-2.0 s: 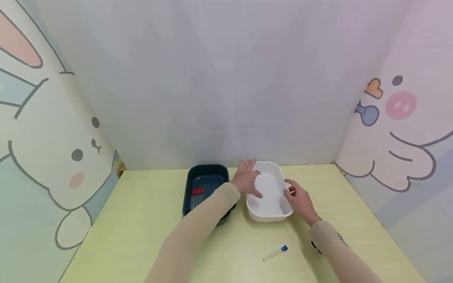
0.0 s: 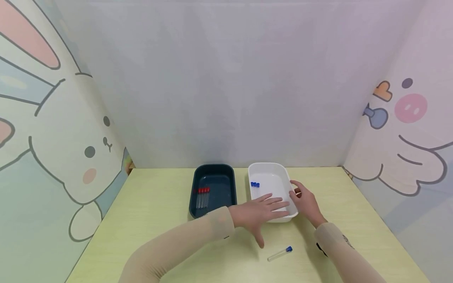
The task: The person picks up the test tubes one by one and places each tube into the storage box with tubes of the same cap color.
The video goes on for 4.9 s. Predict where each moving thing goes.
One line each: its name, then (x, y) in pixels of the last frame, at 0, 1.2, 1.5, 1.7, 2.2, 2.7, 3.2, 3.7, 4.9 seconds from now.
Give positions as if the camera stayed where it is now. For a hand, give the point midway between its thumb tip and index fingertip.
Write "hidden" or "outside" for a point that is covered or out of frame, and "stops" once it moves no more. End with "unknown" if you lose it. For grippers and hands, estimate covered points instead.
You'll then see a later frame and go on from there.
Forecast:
clear test tube with blue cap: (280, 254) (280, 254) (280, 254) (280, 254) (281, 256) (282, 256) (283, 240) (280, 225) (272, 193)
left hand: (279, 235) (281, 263) (280, 262) (282, 262) (283, 264) (285, 264) (286, 247) (284, 230) (274, 194)

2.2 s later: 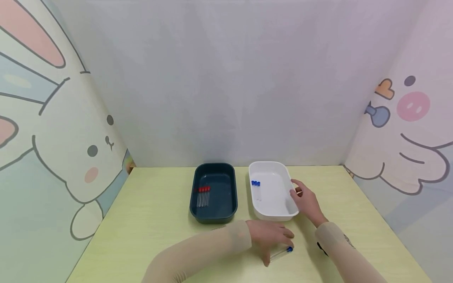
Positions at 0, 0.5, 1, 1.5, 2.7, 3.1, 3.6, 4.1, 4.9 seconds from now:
clear test tube with blue cap: (281, 255) (282, 255) (283, 238) (280, 223) (272, 192) (269, 188) (268, 185) (263, 187) (263, 190)
left hand: (283, 263) (285, 263) (286, 245) (284, 229) (274, 193) (272, 189) (270, 187) (265, 187) (265, 192)

